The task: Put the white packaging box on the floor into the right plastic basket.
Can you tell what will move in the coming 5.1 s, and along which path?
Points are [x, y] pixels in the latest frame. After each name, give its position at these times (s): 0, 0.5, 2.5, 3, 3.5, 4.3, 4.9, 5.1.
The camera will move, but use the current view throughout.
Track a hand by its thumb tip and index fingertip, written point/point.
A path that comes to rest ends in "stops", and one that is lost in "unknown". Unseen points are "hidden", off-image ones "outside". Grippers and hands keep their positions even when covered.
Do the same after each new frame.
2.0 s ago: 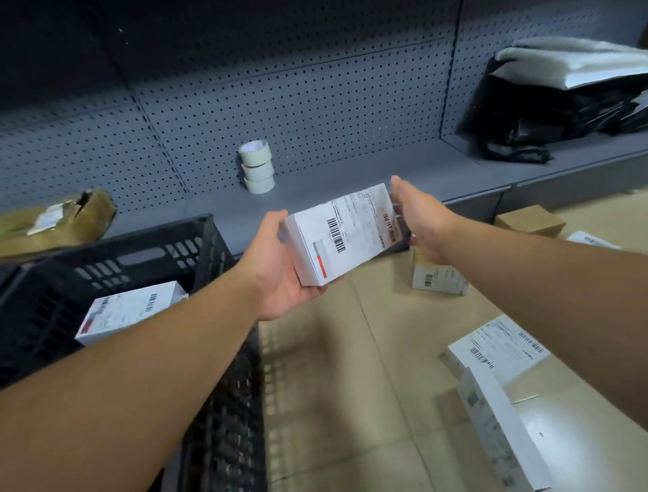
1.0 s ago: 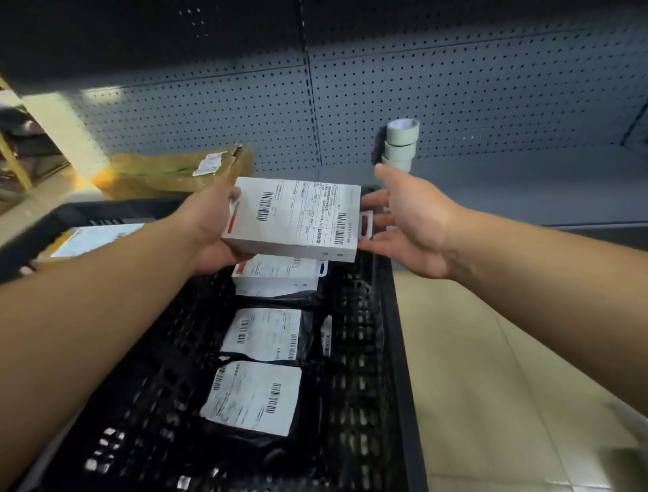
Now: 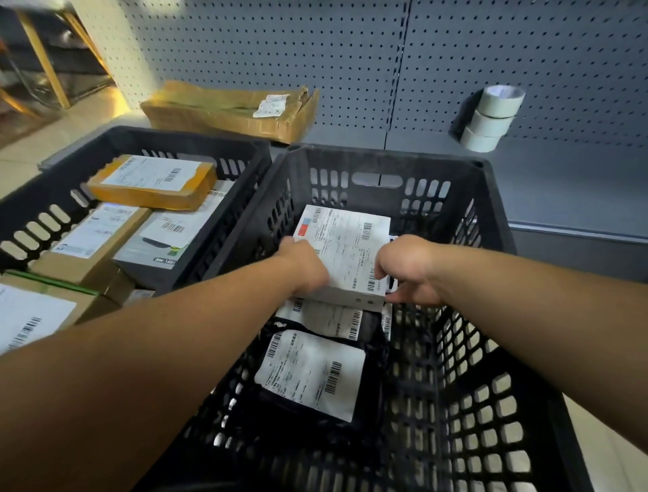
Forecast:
white box with hang tab and red mark: [342, 256] [338, 276] hidden hidden hidden hidden hidden hidden
left hand: [318, 273]/[305, 255] [293, 286]/[301, 258] outside outside outside outside outside outside
right hand: [379, 278]/[367, 264] [369, 303]/[363, 292] outside outside outside outside outside outside

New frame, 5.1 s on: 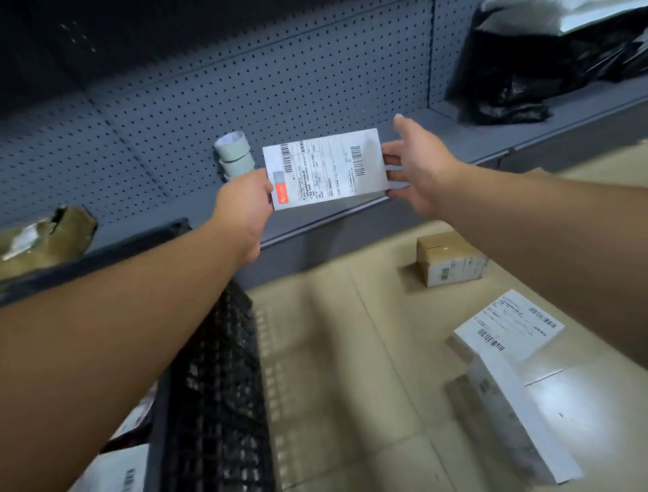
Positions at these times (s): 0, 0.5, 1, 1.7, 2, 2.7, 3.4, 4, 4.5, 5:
white box with red and grey mark: [325, 168] [131, 234] [49, 352] [67, 451] [82, 449] [85, 450] [75, 457] stops
left hand: [272, 194]/[288, 181] [4, 247]/[55, 253] outside [30, 477]/[34, 463] [27, 490]/[41, 453] [49, 491]/[51, 454] [103, 272]/[103, 257] [370, 275]/[368, 283] [440, 303]/[446, 322] [455, 318]/[477, 341]
right hand: [395, 118]/[365, 156] [186, 178]/[169, 212] [64, 302]/[67, 323] [90, 447]/[80, 438] [90, 470]/[87, 458] [80, 466]/[86, 449] [188, 243]/[184, 241] [446, 228]/[455, 252] [514, 269]/[524, 287] [516, 282]/[520, 304]

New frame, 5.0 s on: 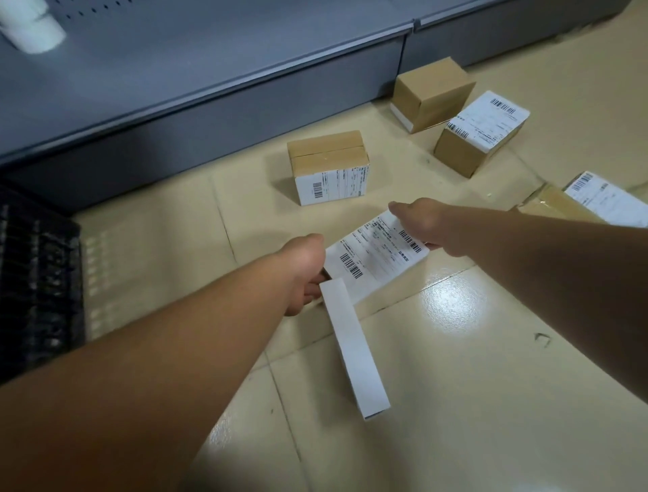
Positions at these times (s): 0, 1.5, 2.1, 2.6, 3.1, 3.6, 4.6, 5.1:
flat white box with barcode label: [375, 256] outside outside outside outside outside outside outside
left hand: [317, 244]/[339, 270] outside outside outside outside outside outside outside
right hand: [393, 202]/[397, 227] outside outside outside outside outside outside [6, 163]/[48, 170]

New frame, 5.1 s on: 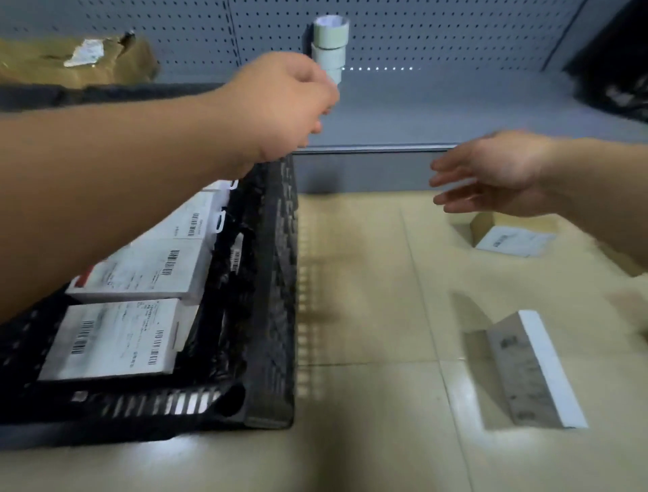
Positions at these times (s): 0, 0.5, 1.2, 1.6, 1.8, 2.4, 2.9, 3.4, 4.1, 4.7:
flat white box with barcode label: [536, 370] [536, 370] [538, 373] [527, 352] [513, 327] [512, 194] [383, 114] [168, 165] [129, 339] [118, 332]
left hand: [327, 92]/[337, 101] [507, 233]/[497, 238] [542, 296]/[532, 304] [530, 282]/[521, 303] [504, 256]/[490, 274] [476, 116]/[472, 164] outside/[309, 78] [80, 56]/[112, 149] [89, 309]/[90, 308] [100, 308]/[106, 297]
right hand: [436, 166]/[433, 175] [542, 274]/[540, 284] [595, 457]/[578, 445] [566, 405]/[549, 399] [570, 371]/[554, 371] [566, 201]/[538, 211] [462, 129]/[441, 126] [222, 131]/[213, 144] [134, 301]/[133, 299] [147, 334]/[145, 315]

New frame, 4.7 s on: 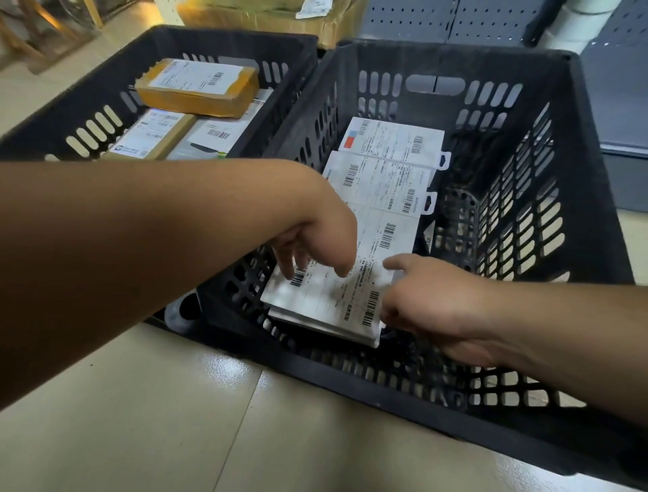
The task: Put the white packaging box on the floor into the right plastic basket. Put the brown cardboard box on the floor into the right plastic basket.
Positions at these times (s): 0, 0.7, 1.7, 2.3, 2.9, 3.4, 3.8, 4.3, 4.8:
small brown cardboard box with label: outside outside outside outside outside outside outside outside [461, 63]
left hand: [341, 268]/[331, 255] [362, 252]/[345, 249] outside outside outside outside outside outside [416, 3]/[440, 43]
right hand: [391, 309]/[373, 285] [434, 268]/[411, 236] outside outside outside outside outside outside [570, 12]/[529, 46]

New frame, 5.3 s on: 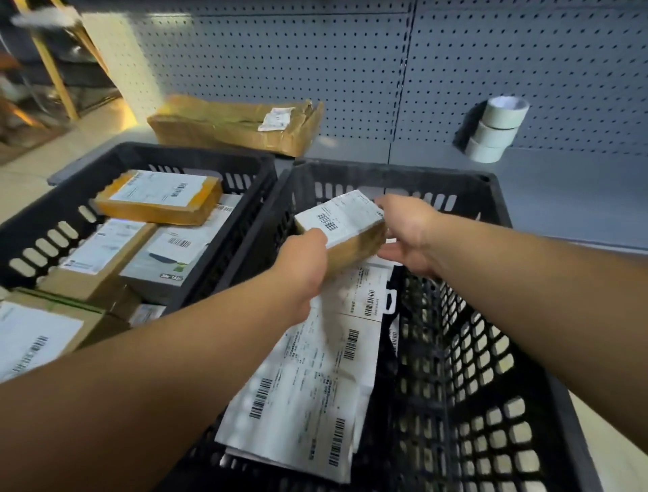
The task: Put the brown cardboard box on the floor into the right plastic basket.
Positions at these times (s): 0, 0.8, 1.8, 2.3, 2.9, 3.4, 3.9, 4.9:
small brown cardboard box with label: [342, 229] [313, 220] [312, 219] [312, 219] hidden hidden hidden hidden
left hand: [324, 238]/[333, 240] [315, 252]/[332, 247] [560, 179]/[554, 187] outside outside outside outside outside
right hand: [376, 210]/[364, 213] [339, 203]/[332, 213] outside/[631, 185] outside outside outside outside outside

